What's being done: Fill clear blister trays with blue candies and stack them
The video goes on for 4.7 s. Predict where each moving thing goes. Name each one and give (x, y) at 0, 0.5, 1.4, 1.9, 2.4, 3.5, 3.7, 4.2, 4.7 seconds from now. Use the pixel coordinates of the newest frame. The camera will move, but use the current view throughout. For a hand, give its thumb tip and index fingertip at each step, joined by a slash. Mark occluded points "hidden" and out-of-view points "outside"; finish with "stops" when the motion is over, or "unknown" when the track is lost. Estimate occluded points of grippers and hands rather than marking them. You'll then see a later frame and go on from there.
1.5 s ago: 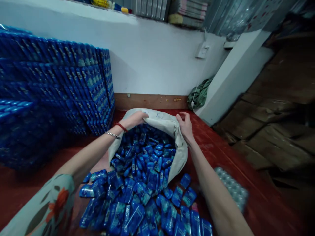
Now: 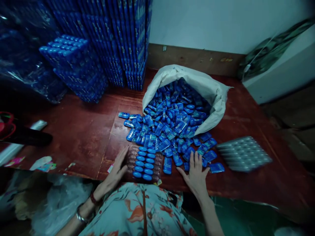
small blue candy pack: hidden (152, 133) (122, 152) (121, 151) (133, 146) (130, 148) (131, 147) (133, 149) (136, 147)
small blue candy pack: hidden (171, 149) (164, 160) (167, 159) (162, 154) (161, 155) (160, 154) stops
left hand: (130, 165)/(129, 148) (154, 143)/(154, 134) (124, 154)/(121, 142) (121, 153)/(120, 146) (131, 150)/(139, 146) (127, 152)/(130, 146) (128, 153)/(132, 146) (128, 154)/(135, 149) (127, 151)/(132, 151)
right hand: (180, 165)/(192, 152) (174, 152)/(170, 146) (167, 160)/(168, 155) (167, 161)/(170, 156) (165, 157)/(162, 151) (165, 159)/(164, 154) (166, 158)/(163, 154) stops

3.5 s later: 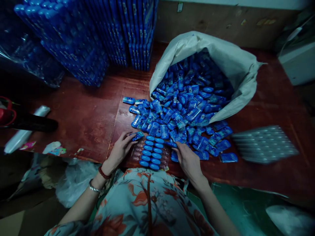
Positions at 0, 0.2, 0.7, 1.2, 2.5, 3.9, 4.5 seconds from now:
small blue candy pack: hidden hidden hidden hidden (156, 120) (137, 141) (139, 139)
small blue candy pack: hidden hidden hidden hidden (164, 130) (169, 148) (167, 148)
left hand: (134, 141)/(137, 134) (135, 141)/(140, 134) (135, 142)/(142, 137) (134, 139)/(139, 139) (156, 130)/(156, 120) (131, 144)/(138, 141) (139, 144)/(143, 142)
right hand: (175, 148)/(173, 142) (176, 146)/(173, 142) (178, 146)/(173, 143) (177, 145)/(172, 143) (161, 131)/(168, 131) (172, 152)/(165, 148) (169, 152)/(162, 145)

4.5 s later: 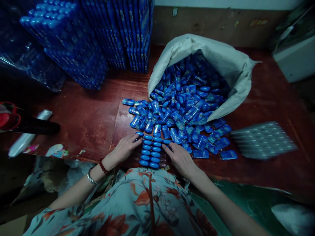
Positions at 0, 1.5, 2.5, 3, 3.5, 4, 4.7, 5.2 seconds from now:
small blue candy pack: hidden (127, 148) (138, 144) stops
small blue candy pack: hidden (171, 153) (164, 151) (163, 150) (163, 146) stops
small blue candy pack: hidden hidden hidden hidden hidden (138, 111) (131, 151) (136, 148)
small blue candy pack: hidden hidden hidden hidden hidden (145, 123) (168, 152) (164, 151)
left hand: (139, 143)/(144, 142) (124, 152)/(126, 145) (137, 151)/(139, 152) (130, 147)/(136, 144) (134, 149)/(141, 145) (135, 120)/(139, 113) (126, 154)/(130, 151) (133, 153)/(138, 151)
right hand: (169, 150)/(162, 145) (174, 157)/(172, 153) (170, 154)/(161, 149) (166, 153)/(160, 146) (168, 149)/(162, 143) (149, 125)/(143, 124) (175, 156)/(170, 149) (165, 155)/(159, 151)

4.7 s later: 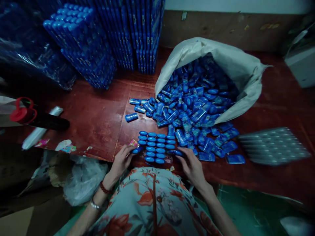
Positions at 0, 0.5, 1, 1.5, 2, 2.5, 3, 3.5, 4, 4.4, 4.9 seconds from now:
small blue candy pack: (131, 117) (131, 117) (131, 118) (120, 140) (136, 153) (140, 154) (140, 147) (141, 145) (141, 146) (141, 141) hidden
small blue candy pack: (181, 137) (181, 137) (181, 138) (185, 160) (171, 159) (170, 158) (169, 151) (169, 150) (169, 151) hidden hidden
left hand: (133, 153)/(136, 150) (140, 152)/(144, 150) (132, 121)/(131, 115) (122, 141)/(121, 137) (133, 154)/(137, 151) (138, 157)/(142, 156) (136, 149)/(141, 148) (137, 151)/(146, 145) (139, 152)/(145, 149) (136, 145)/(145, 139) (174, 119)/(181, 113)
right hand: (181, 157)/(177, 150) (171, 155)/(165, 151) (180, 141)/(185, 136) (186, 162)/(188, 157) (176, 163)/(170, 158) (178, 162)/(169, 159) (175, 155)/(166, 150) (179, 156)/(166, 148) (178, 155)/(166, 148) (184, 144)/(182, 134) (191, 129)/(192, 120)

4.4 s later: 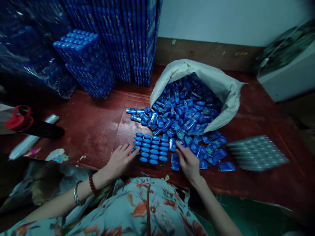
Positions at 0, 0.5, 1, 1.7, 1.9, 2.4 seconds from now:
small blue candy pack: hidden (172, 120) (131, 146) (124, 161) (127, 160) (133, 156)
small blue candy pack: hidden (183, 132) (164, 164) stops
left hand: (131, 152)/(140, 147) (168, 127)/(173, 121) (129, 145)/(126, 141) (117, 165)/(123, 156) (120, 164)/(127, 156) (126, 162)/(135, 157)
right hand: (177, 150)/(175, 141) (182, 136)/(183, 128) (171, 170)/(164, 164) (168, 169)/(163, 163) (169, 169)/(162, 163) (166, 167)/(160, 165)

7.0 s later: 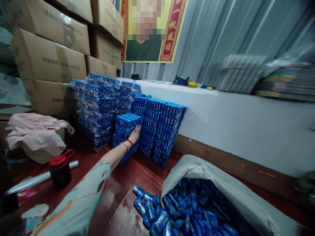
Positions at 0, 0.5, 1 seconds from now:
left hand: (138, 136)/(144, 130) (146, 160)/(152, 156) (153, 232)/(155, 219)

